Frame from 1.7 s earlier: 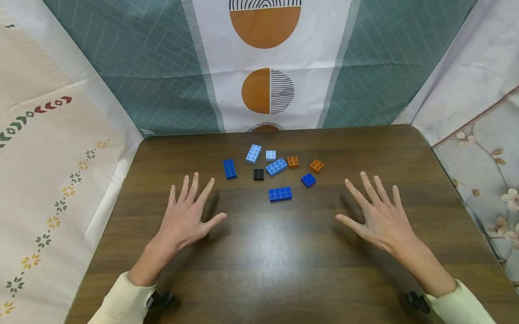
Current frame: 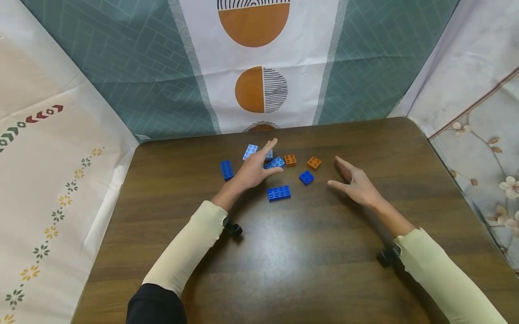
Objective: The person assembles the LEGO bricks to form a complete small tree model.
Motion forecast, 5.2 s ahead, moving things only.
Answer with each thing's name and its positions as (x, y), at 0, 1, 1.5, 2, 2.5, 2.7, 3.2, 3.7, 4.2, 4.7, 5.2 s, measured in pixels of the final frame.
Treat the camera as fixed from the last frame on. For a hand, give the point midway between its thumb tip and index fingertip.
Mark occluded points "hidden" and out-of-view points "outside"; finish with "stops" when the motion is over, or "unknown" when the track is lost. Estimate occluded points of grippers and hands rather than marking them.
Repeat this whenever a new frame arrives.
orange square LEGO brick: (290, 160) (292, 159) (289, 156) (275, 170) (270, 192) (269, 199) (272, 207) stops
orange square LEGO brick: (314, 163) (313, 162) (312, 161) (298, 175) (284, 202) (281, 207) (279, 210) (278, 215) hidden hidden hidden
left hand: (277, 154) (292, 157) (290, 156) (276, 170) (269, 193) (269, 200) (271, 208) stops
right hand: (330, 169) (314, 161) (312, 161) (298, 177) (284, 202) (281, 207) (276, 209) stops

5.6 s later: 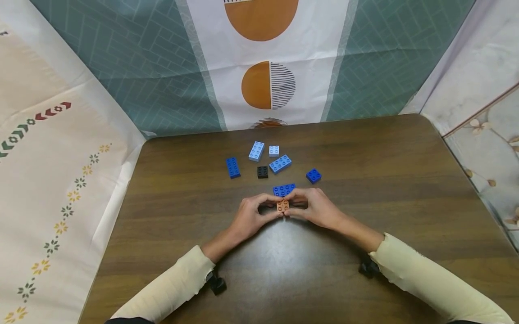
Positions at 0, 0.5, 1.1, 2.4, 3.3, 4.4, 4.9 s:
black square LEGO brick: (263, 172) (263, 172) (263, 172) (262, 172) (279, 200) (283, 203) (284, 203)
left hand: (279, 207) (267, 186) (250, 163) (260, 170) (275, 200) (280, 204) (281, 204)

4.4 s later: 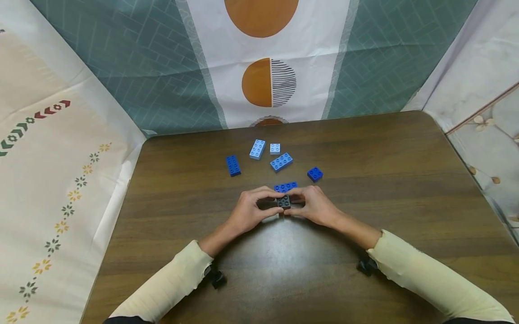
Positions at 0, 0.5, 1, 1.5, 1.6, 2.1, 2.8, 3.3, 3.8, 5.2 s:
right hand: (280, 205) (282, 201) (282, 201) (282, 203) (282, 203) (282, 202) (281, 202) (281, 202) (282, 173) (277, 160)

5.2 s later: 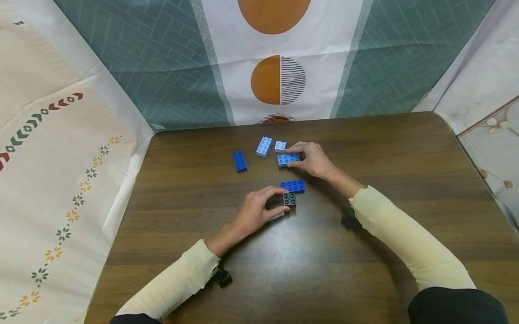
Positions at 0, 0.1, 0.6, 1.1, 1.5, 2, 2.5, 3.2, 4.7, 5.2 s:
medium blue long LEGO brick: (289, 159) (290, 159) (300, 167) (306, 188) (304, 195) stops
left hand: (286, 200) (286, 200) (286, 201) (286, 201) (286, 201) (286, 201) (286, 202) (286, 202) (262, 138) (264, 141)
right hand: (284, 158) (284, 158) (292, 169) (298, 190) (296, 197) (295, 198) (289, 198) stops

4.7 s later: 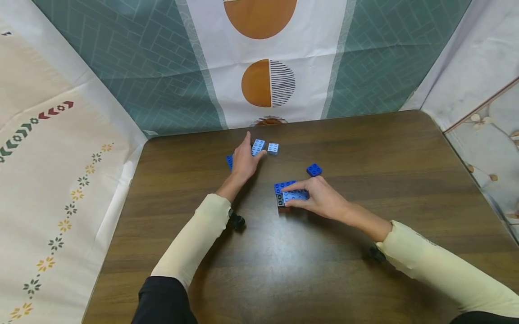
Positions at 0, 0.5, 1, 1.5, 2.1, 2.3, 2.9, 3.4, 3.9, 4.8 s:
light blue long LEGO brick: (258, 147) (259, 147) (258, 149) (259, 160) (265, 185) (267, 193) (270, 200) stops
left hand: (255, 141) (257, 144) (256, 146) (259, 157) (265, 184) (267, 193) (271, 200) (275, 200) stops

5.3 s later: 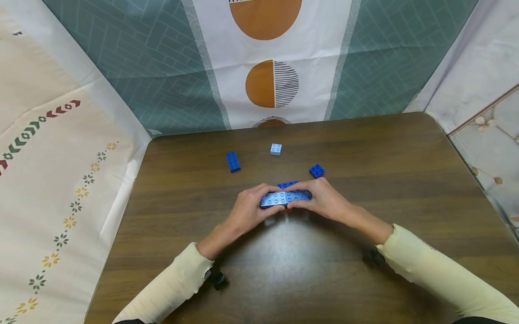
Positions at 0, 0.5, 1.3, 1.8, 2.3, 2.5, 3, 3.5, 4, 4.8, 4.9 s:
dark blue long LEGO brick: (234, 161) (234, 161) (234, 161) (233, 163) (238, 163) (245, 165) (266, 183) (277, 196) stops
left hand: (280, 200) (279, 198) (228, 156) (235, 158) (237, 161) (243, 164) (264, 183) (276, 197) stops

